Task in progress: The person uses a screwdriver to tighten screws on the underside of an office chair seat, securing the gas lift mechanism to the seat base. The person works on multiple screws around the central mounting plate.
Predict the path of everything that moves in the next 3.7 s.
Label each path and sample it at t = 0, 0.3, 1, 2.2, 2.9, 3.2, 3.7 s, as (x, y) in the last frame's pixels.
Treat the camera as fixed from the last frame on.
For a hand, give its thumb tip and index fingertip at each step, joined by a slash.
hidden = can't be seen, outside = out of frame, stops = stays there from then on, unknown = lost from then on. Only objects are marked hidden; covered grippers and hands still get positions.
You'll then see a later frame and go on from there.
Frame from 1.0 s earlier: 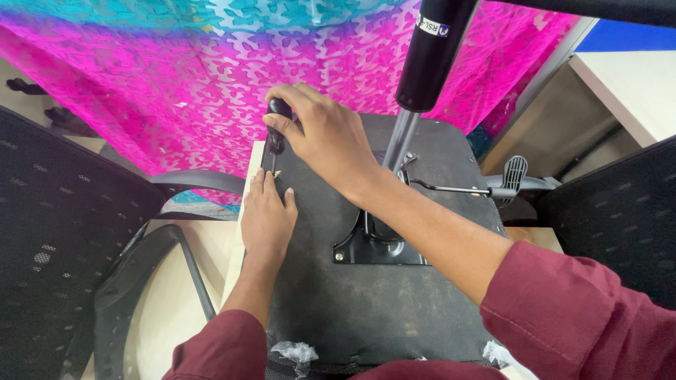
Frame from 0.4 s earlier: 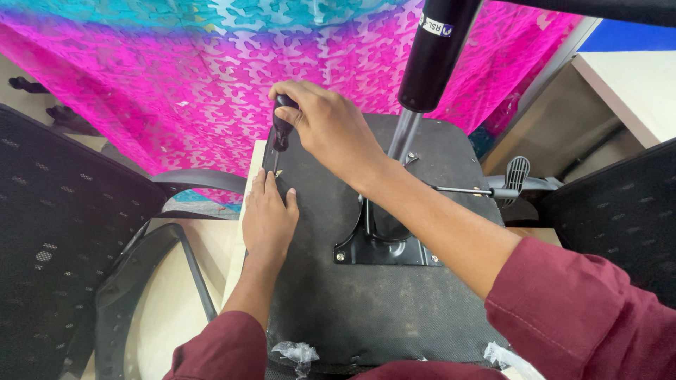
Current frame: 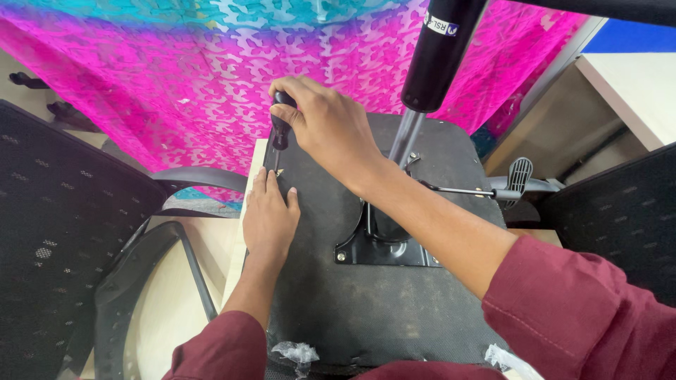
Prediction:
black-handled screwdriver: (281, 136) (284, 140) (361, 164) (400, 277) (398, 272) stops
left hand: (291, 190)/(267, 171) (292, 191)/(268, 172) (300, 202)/(299, 193) (348, 283)/(343, 272) (372, 254)/(344, 201) (368, 253)/(342, 201) (358, 256)/(335, 209)
right hand: (271, 110)/(277, 94) (276, 118)/(288, 102) (395, 139)/(394, 128) (415, 291)/(418, 268) (416, 258)/(441, 198) (432, 250)/(455, 195) (440, 247)/(460, 199)

